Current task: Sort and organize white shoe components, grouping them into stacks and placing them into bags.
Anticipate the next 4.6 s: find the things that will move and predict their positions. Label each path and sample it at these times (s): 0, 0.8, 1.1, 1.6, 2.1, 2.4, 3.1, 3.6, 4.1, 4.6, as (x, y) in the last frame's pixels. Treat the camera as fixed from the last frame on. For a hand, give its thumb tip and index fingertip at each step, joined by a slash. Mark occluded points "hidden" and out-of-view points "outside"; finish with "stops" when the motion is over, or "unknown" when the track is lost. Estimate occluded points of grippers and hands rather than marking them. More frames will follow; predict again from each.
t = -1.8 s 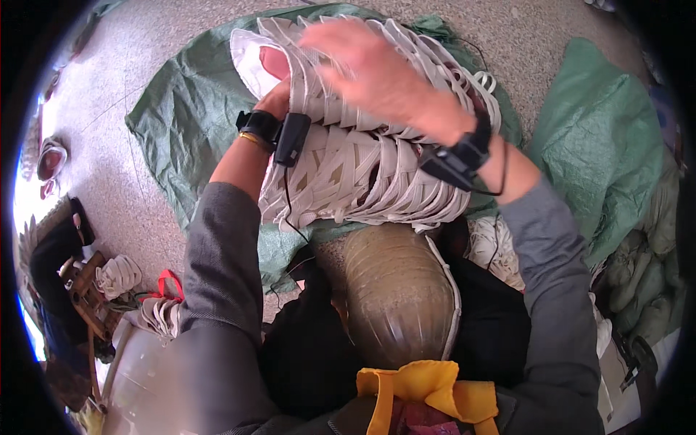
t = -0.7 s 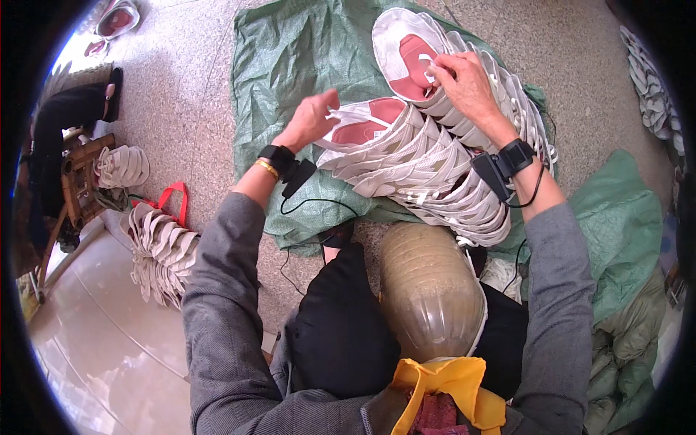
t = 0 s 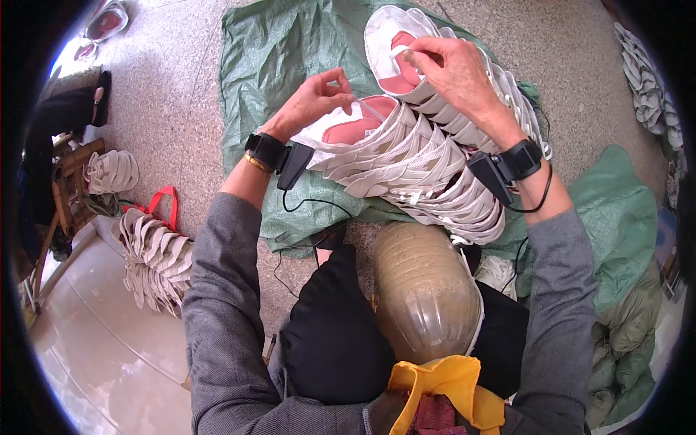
white tying lace: (400, 51) (369, 70) (369, 65) (392, 71) (403, 70) (400, 91) (403, 96) (411, 99) (420, 120) (417, 112)
left hand: (352, 99)/(346, 98) (396, 76)/(397, 76) (388, 81)/(387, 85) (398, 70)/(392, 71) (405, 91)/(398, 83) (396, 91)/(389, 97) (380, 89)/(373, 86) (386, 69)/(387, 94) (306, 55)/(299, 73) (363, 116)/(350, 113)
right hand: (411, 53)/(413, 52) (401, 63)/(399, 56) (402, 74)/(402, 72) (398, 85)/(401, 88) (402, 70)/(409, 69) (408, 85)/(410, 79) (437, 97)/(441, 100) (431, 79)/(425, 94) (496, 114)/(500, 120) (457, 132)/(464, 128)

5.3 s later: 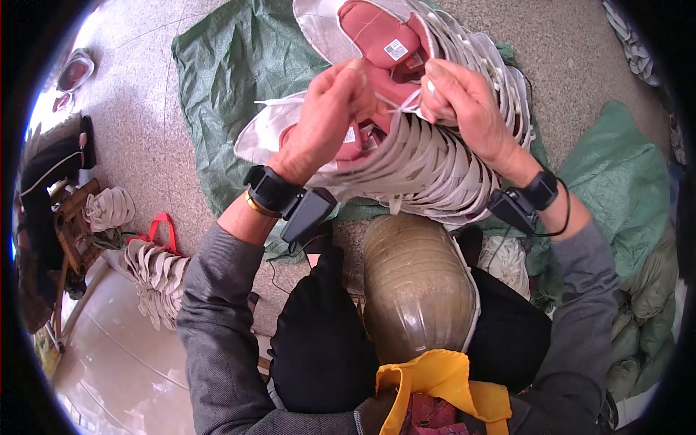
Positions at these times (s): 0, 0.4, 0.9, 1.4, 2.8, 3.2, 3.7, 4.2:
bundle of white shoe uppers: (411, 122) (420, 130) (416, 136) (394, 133) stops
white tying lace: (398, 109) (411, 128) (374, 97) (372, 109) (371, 83) (366, 69) (374, 97) (373, 97)
left hand: (361, 63)/(367, 91) (377, 78)/(373, 102) (383, 112)/(379, 108) (337, 85)/(332, 116) (374, 106)/(369, 105) (370, 100)/(368, 92) (370, 100)/(360, 102) (368, 99)/(362, 101)
right hand: (425, 72)/(433, 101) (461, 100)/(458, 117) (373, 76)/(370, 97) (381, 81)/(378, 48) (374, 74)/(383, 86) (378, 76)/(384, 87) (385, 86)/(380, 78) (380, 102)/(390, 99)

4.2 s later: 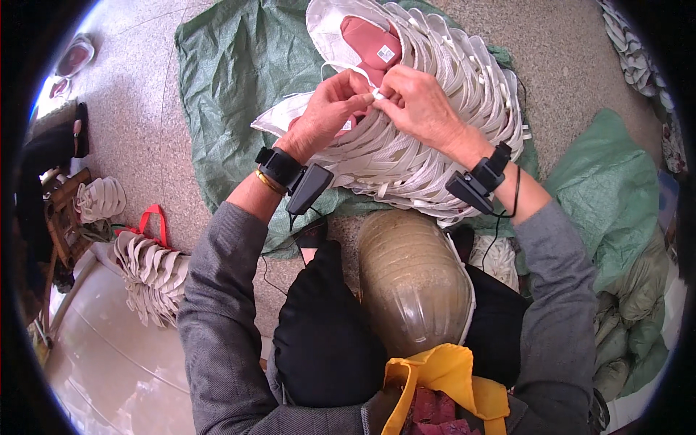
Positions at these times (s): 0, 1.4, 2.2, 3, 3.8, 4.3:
bundle of white shoe uppers: (400, 133) (441, 125) (466, 139) (542, 242) outside outside
white tying lace: (376, 94) (377, 101) (373, 92) (432, 40) hidden hidden
left hand: (371, 95)/(365, 98) (368, 133)/(351, 121) (380, 131)/(369, 110) (410, 96)/(402, 47) unknown
right hand: (383, 98)/(392, 96) (494, 180)/(504, 181) (467, 160)/(466, 156) (545, 183)/(537, 165) (612, 335)/(623, 296) (582, 414)/(593, 392)

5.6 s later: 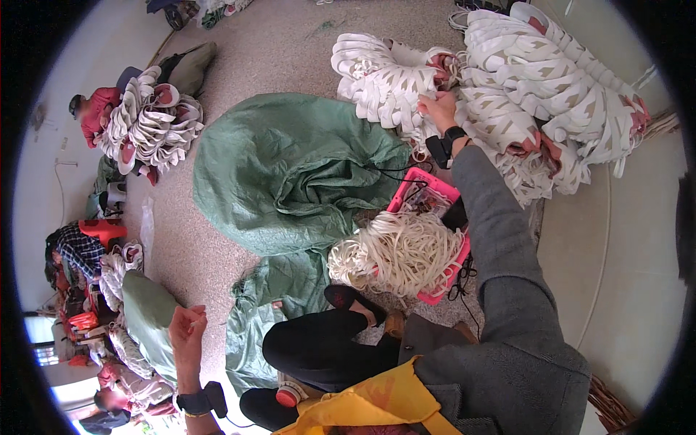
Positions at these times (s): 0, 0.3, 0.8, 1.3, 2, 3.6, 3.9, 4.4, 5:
bundle of white shoe uppers: (394, 85) (384, 87) (380, 106) (382, 108) (339, 94) stops
filled green woven sack: (296, 172) (296, 172) (296, 172) (296, 172) (296, 172) (255, 231) (246, 230) (203, 252) (198, 264)
curved bundle of white shoe uppers: hidden hidden hidden hidden hidden (231, 200) (231, 200) (225, 213) (245, 199)
left hand: (203, 321)/(197, 323) (211, 333)/(206, 336) (235, 333)/(232, 335) (238, 339)/(235, 342) (262, 312)/(257, 312) (165, 272)/(165, 262) (148, 268)/(152, 256) (134, 266)/(134, 250) (141, 273)/(138, 257)
right hand: (418, 96)/(429, 95) (409, 97)/(422, 97) (422, 148)/(425, 142) (428, 140)/(443, 137) (332, 209)/(336, 192) (229, 147)/(227, 135) (230, 162)/(227, 158) (236, 185)/(223, 178) (254, 148)/(235, 145)

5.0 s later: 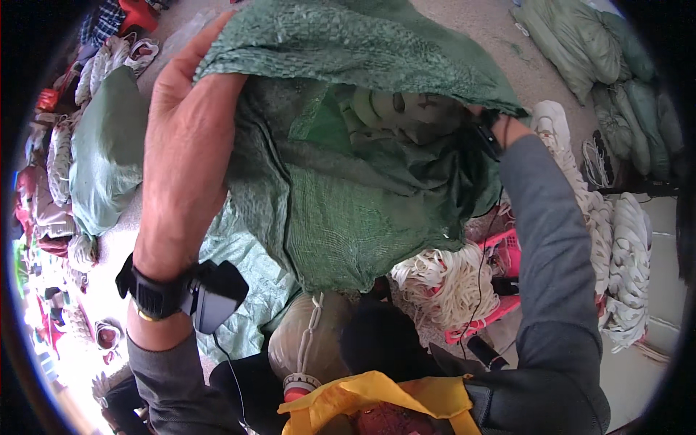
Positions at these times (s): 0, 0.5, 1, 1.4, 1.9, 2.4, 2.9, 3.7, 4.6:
filled green woven sack: (359, 152) (385, 212) (375, 239) (373, 249) (383, 323) (383, 323) (383, 323) (349, 167) (397, 209)
curved bundle of white shoe uppers: (408, 114) (457, 183) (492, 309) (576, 320) (514, 387) outside (107, 359) (226, 296) (221, 295)
left hand: (239, 48)/(253, 16) (252, 50)/(270, 35) (292, 103)/(291, 106) (254, 153)/(247, 148) (314, 247)/(297, 228) (70, 330)/(76, 264) (56, 294)/(69, 257) (241, 311)/(231, 305) (344, 194)/(309, 185)
right hand: (454, 81)/(448, 58) (521, 163)/(525, 143) (558, 279)/(565, 269) unknown

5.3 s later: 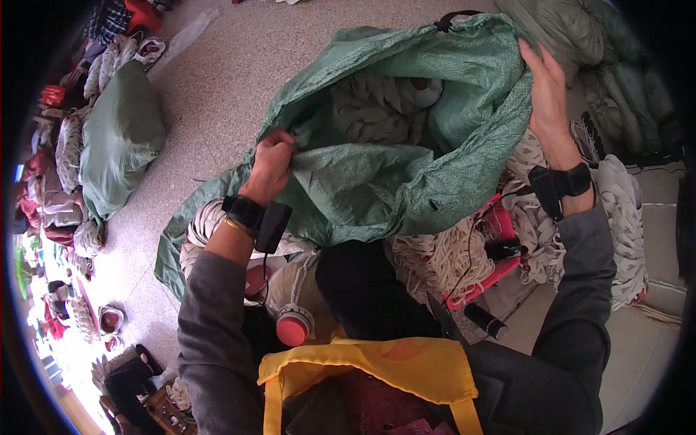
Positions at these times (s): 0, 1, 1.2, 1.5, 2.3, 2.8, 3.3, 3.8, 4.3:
filled green woven sack: (397, 136) (395, 128) (387, 124) (373, 121) (369, 135) (366, 120) (351, 117) stops
curved bundle of white shoe uppers: (212, 228) (212, 228) (212, 228) (212, 228) (212, 228) (212, 228) (212, 228) (186, 255) (183, 260)
flat empty green sack: (201, 207) (201, 207) (201, 207) (201, 207) (201, 207) (201, 207) (201, 207) (201, 207) (199, 236)
left hand: (289, 149)/(292, 136) (347, 156)/(339, 154) (354, 159)/(347, 160) (337, 172)/(330, 172) (191, 242)/(194, 248) (213, 304)/(209, 310) (237, 295)/(209, 289) (229, 302)/(210, 291) (219, 302)/(205, 291)
right hand: (525, 46)/(512, 34) (374, 200)/(382, 144) (347, 204)/(368, 145) (408, 105)/(397, 93) (378, 175)/(357, 166) (381, 148)/(365, 139) (316, 190)/(309, 181) (281, 173)/(277, 154) (270, 128)/(264, 121)

